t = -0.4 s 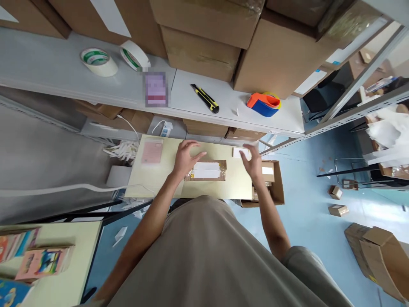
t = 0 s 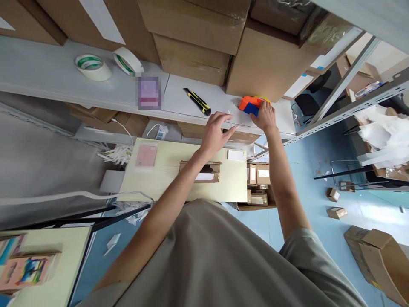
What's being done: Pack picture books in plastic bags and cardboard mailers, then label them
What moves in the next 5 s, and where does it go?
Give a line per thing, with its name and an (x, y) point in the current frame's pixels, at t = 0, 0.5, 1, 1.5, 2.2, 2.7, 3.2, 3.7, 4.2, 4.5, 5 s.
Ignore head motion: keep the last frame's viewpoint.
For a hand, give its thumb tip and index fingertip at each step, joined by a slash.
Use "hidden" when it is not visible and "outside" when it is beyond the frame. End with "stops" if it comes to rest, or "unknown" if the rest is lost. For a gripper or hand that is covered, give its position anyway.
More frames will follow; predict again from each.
orange and blue tape dispenser: (254, 106) (255, 105) (264, 98) (243, 94) (206, 109) (200, 157) (192, 170) (186, 164) (188, 163) (179, 162) (172, 165)
left hand: (236, 127)/(234, 119) (222, 131)/(219, 126) (223, 137)/(206, 117) (195, 133)/(183, 116) (150, 135)/(159, 135) (145, 156)/(154, 161) (162, 173)/(166, 178) (173, 170)/(174, 176) (182, 174)/(181, 175) (183, 176)/(182, 174) (191, 177)/(193, 167)
right hand: (251, 111)/(257, 102) (247, 106)/(256, 104) (247, 118)/(257, 110) (225, 125)/(239, 109) (189, 137)/(208, 123) (194, 168)/(208, 153) (181, 176)/(206, 174) (174, 170)/(198, 168) (178, 168)/(198, 167) (170, 168)/(190, 166) (160, 172)/(183, 167)

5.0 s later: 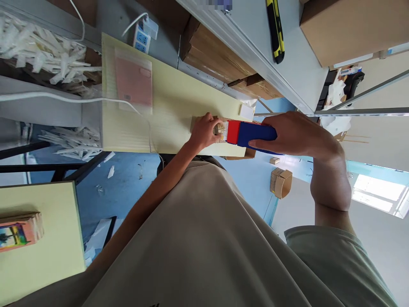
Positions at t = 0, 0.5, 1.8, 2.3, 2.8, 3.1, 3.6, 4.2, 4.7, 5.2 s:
small cardboard mailer box: (219, 130) (227, 132) (222, 133) (217, 135) (219, 135) (230, 136) (230, 136) (230, 136) (227, 135) (229, 116)
orange and blue tape dispenser: (252, 136) (265, 136) (262, 140) (256, 139) (255, 137) (255, 136) (316, 74) (300, 73) stops
left hand: (219, 136)/(222, 124) (216, 137)/(217, 126) (208, 128)/(206, 128) (204, 129)/(204, 130) (206, 129)/(203, 130) (227, 123)/(220, 115) (310, 115)/(327, 96) (209, 134)/(200, 128) (214, 132)/(210, 142) (202, 136)/(204, 132)
right hand: (246, 144)/(259, 139) (261, 141)/(269, 140) (262, 144)/(266, 144) (257, 142)/(259, 142) unknown

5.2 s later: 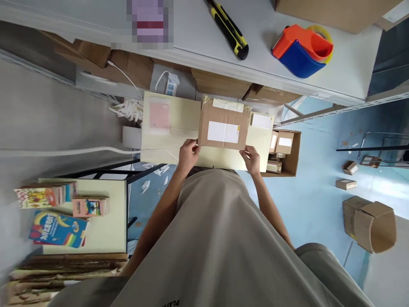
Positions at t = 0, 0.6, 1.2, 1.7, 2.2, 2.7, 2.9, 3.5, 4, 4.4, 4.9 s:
small cardboard mailer box: (224, 125) (220, 135) (225, 127) (228, 132) (228, 132) (228, 132) (228, 132) (226, 135) (227, 130) stops
pink book in plastic bag: (159, 115) (159, 115) (159, 115) (159, 115) (162, 117) (154, 114) (181, 119) (229, 124) (231, 134) (225, 131) (225, 131)
left hand: (199, 148)/(202, 144) (201, 136)/(200, 126) (201, 141)/(198, 128) (167, 131)/(162, 125) (159, 128)/(156, 119) (143, 112)/(148, 110) (166, 117)/(172, 120) (218, 120)/(220, 116) (220, 132)/(225, 131) (196, 129)/(197, 122) (215, 141)/(212, 124)
right hand: (241, 149)/(239, 147) (238, 139)/(239, 137) (235, 145)/(243, 137) (193, 150)/(197, 151) unknown

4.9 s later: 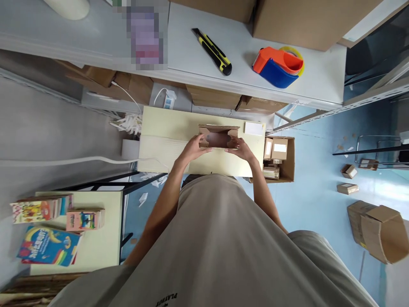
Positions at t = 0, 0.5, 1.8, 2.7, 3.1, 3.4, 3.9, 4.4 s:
small cardboard mailer box: (219, 137) (219, 139) (222, 148) stops
orange and blue tape dispenser: (278, 67) (278, 67) (278, 67) (275, 65) (258, 105) (230, 132) (212, 149) (206, 158)
left hand: (209, 148)/(206, 133) (202, 143)/(201, 135) (207, 143)/(205, 145) (260, 81)/(267, 78) (238, 132)/(239, 128) (222, 148)/(220, 147) (184, 131)/(199, 139) (181, 137)/(188, 142)
right hand: (224, 147)/(229, 136) (235, 140)/(234, 136) (240, 149)/(238, 151) (265, 71)/(276, 61) (247, 118)/(252, 111) (220, 144)/(226, 138) (202, 160)/(215, 152) (198, 169)/(212, 164)

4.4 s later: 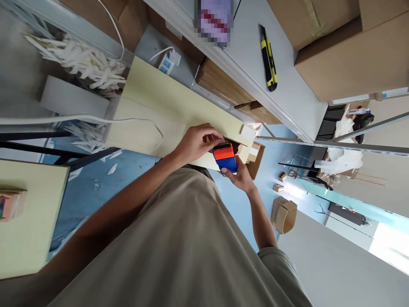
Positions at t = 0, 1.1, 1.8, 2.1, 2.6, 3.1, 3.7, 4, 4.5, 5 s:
small cardboard mailer box: (231, 147) (231, 147) (213, 142) (215, 143) (219, 144) (224, 147) (229, 150) (228, 150) (226, 149) (224, 147)
orange and blue tape dispenser: (225, 158) (231, 149) (228, 147) (228, 148) (228, 151) (237, 156) (236, 152) (234, 152) (260, 160) (246, 157)
left hand: (227, 139)/(222, 142) (205, 136)/(204, 139) (207, 142)/(204, 134) (214, 150)/(214, 136) (222, 154)/(224, 140) (215, 151)/(219, 144) (216, 146)/(213, 140) (213, 141)/(210, 141) (211, 140)/(208, 139) (209, 140)/(207, 139)
right hand: (219, 168)/(227, 164) (224, 153)/(239, 156) (220, 152)/(234, 153) (221, 153)/(234, 154) (218, 155)/(233, 156) (229, 158)/(242, 160) (232, 156)/(239, 154) (231, 156)/(235, 151) (256, 163)/(261, 163) (245, 160)/(247, 160)

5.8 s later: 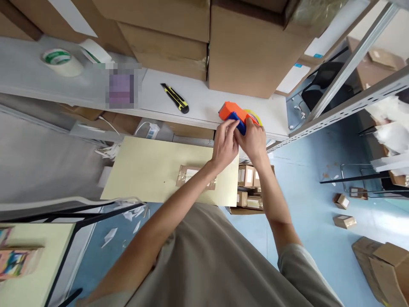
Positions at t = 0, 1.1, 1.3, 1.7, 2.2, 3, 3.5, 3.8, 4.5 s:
small cardboard mailer box: (195, 177) (198, 176) (198, 176) (197, 177) (193, 162) (190, 164) stops
orange and blue tape dispenser: (239, 119) (228, 109) stops
white shipping label: (228, 155) (228, 155) (228, 155) (228, 155) (228, 155) (228, 155) (227, 156) (227, 156) (218, 152)
left hand: (235, 135)/(240, 118) (191, 176)/(185, 175) (189, 175)/(183, 180) (184, 176)/(182, 176) (173, 179)/(175, 175) (221, 165)/(219, 158) (219, 163)/(219, 160) (218, 160)/(218, 157) unknown
right hand: (229, 132)/(239, 125) (209, 178)/(217, 174) unknown

